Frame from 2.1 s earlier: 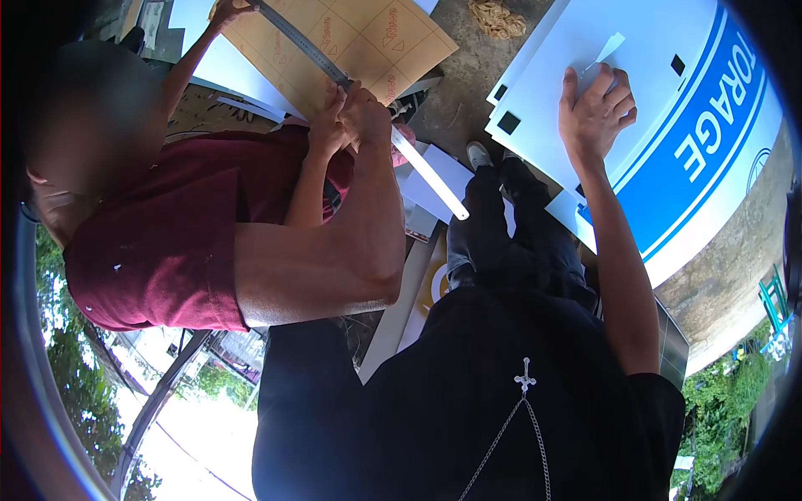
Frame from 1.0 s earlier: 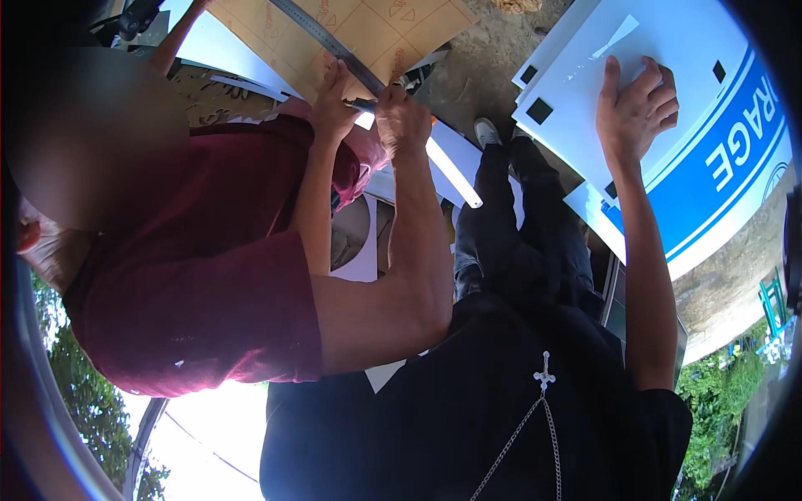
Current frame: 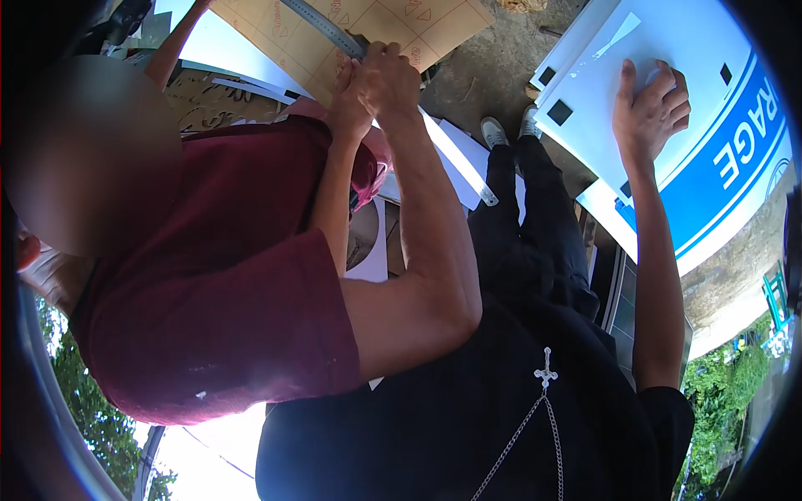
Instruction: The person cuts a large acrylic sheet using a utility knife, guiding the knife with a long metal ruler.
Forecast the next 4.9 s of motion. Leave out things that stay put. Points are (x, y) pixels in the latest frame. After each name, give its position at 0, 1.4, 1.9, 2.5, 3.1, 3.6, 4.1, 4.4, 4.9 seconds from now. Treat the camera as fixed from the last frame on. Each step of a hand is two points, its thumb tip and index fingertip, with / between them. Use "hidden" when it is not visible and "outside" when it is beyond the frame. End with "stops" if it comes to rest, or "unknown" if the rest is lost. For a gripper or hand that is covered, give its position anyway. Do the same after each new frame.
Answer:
long metal ruler: (351, 45) (390, 84) (398, 88) (358, 54) (383, 78) (415, 108) (370, 66) stops
left hand: (379, 81)/(361, 58) (357, 54)/(352, 49) (362, 66)/(361, 65) (378, 91)/(367, 78) (385, 93)/(361, 71) (390, 93)/(354, 63) (396, 103)/(355, 62) stops

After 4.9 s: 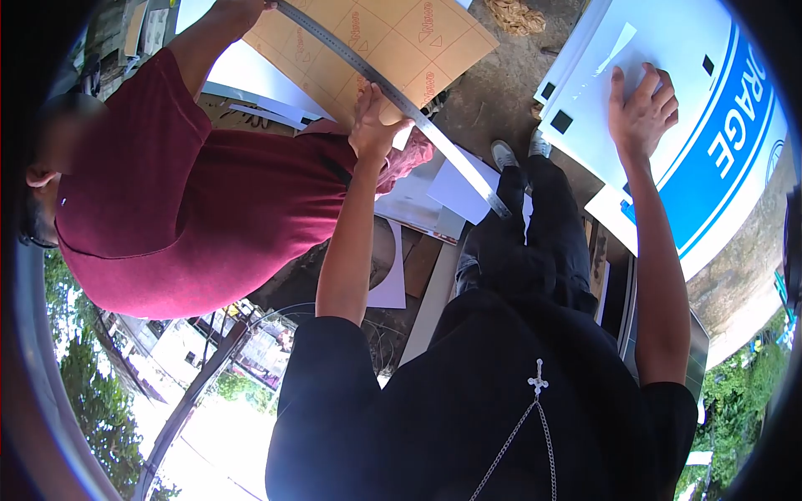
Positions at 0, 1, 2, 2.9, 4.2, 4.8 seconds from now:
long metal ruler: (386, 88) (390, 91) (392, 91) (392, 92) (387, 88) (399, 101)
left hand: (412, 122)/(375, 84) (413, 122)/(373, 85) (412, 122)/(374, 85) (412, 123)/(375, 86) (414, 124)/(373, 86) (438, 121)/(379, 86)

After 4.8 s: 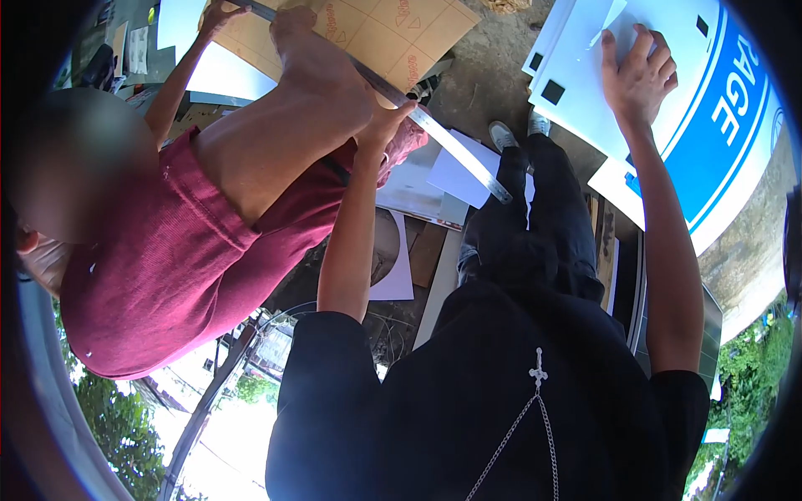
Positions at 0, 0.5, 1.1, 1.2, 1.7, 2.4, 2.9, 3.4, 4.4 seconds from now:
long metal ruler: (382, 88) (383, 86) (381, 84) (382, 84) (381, 85) (392, 95) (392, 95) (401, 102) (401, 102)
left hand: (424, 104)/(360, 75) (417, 105)/(354, 72) (418, 104)/(353, 74) (418, 106)/(353, 75) (416, 108)/(353, 74) (419, 108)/(355, 72) (402, 110)/(354, 73) stops
right hand: (602, 37)/(635, 24) (608, 38)/(639, 26) (616, 43)/(643, 31) (615, 44)/(644, 31) (616, 42)/(644, 29) (492, 214)/(498, 177) (483, 185)/(478, 157) (472, 194)/(475, 156) (460, 174)/(469, 174)

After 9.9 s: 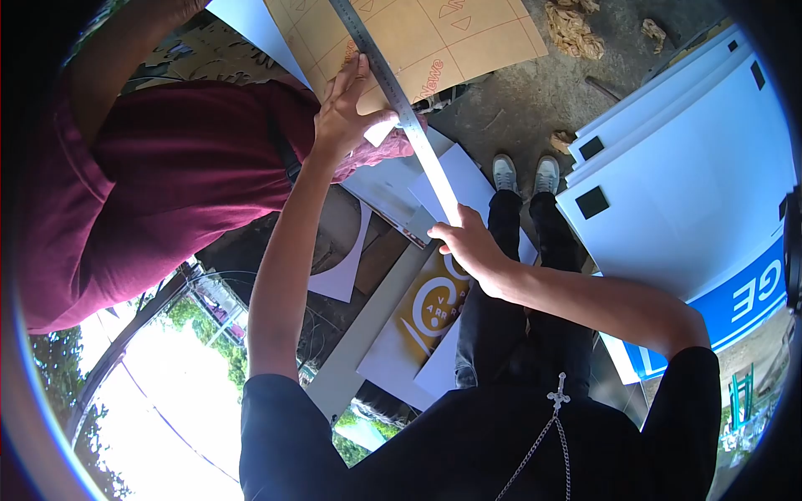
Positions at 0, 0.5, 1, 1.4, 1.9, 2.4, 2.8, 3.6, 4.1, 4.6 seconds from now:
long metal ruler: (399, 99) (398, 101) (399, 100) (398, 100) (399, 101) (399, 100) (411, 125) (396, 95) (402, 105) (402, 106)
left hand: (392, 115)/(364, 57) (391, 115)/(364, 57) (391, 116)/(365, 55) (391, 116)/(365, 56) (392, 116)/(365, 58) (391, 118)/(368, 58) (380, 89)/(387, 76) (384, 110)/(367, 55) (393, 112)/(366, 58) (391, 116)/(366, 58)

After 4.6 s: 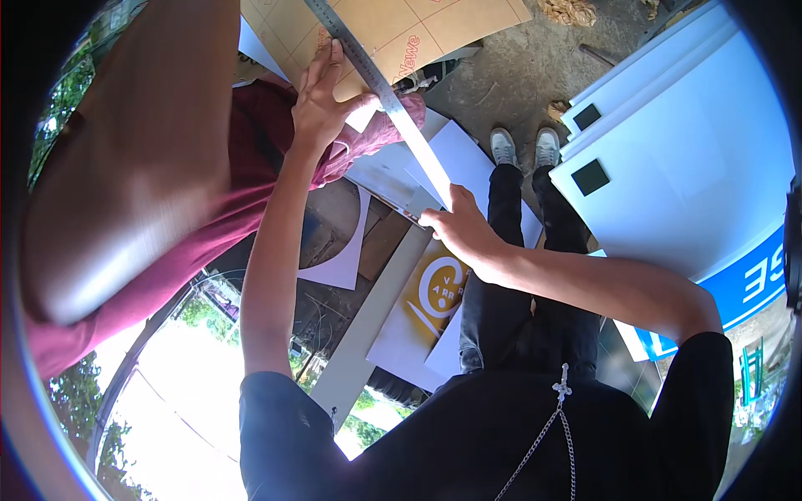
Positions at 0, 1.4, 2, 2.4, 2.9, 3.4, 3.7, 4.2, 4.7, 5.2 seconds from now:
long metal ruler: (381, 88) (380, 87) (381, 87) (381, 88) (381, 87) (382, 88) (383, 89) (383, 89) (388, 96) (423, 150)
left hand: (371, 99)/(338, 43) (373, 98)/(339, 43) (372, 98)/(338, 42) (373, 97)/(338, 42) (373, 98)/(339, 41) (373, 97)/(339, 43) (374, 97)/(338, 43) (369, 96)/(335, 42) (363, 54)/(355, 37) (359, 87)/(335, 51)
right hand: (422, 218)/(443, 202) (426, 225)/(456, 188) stops

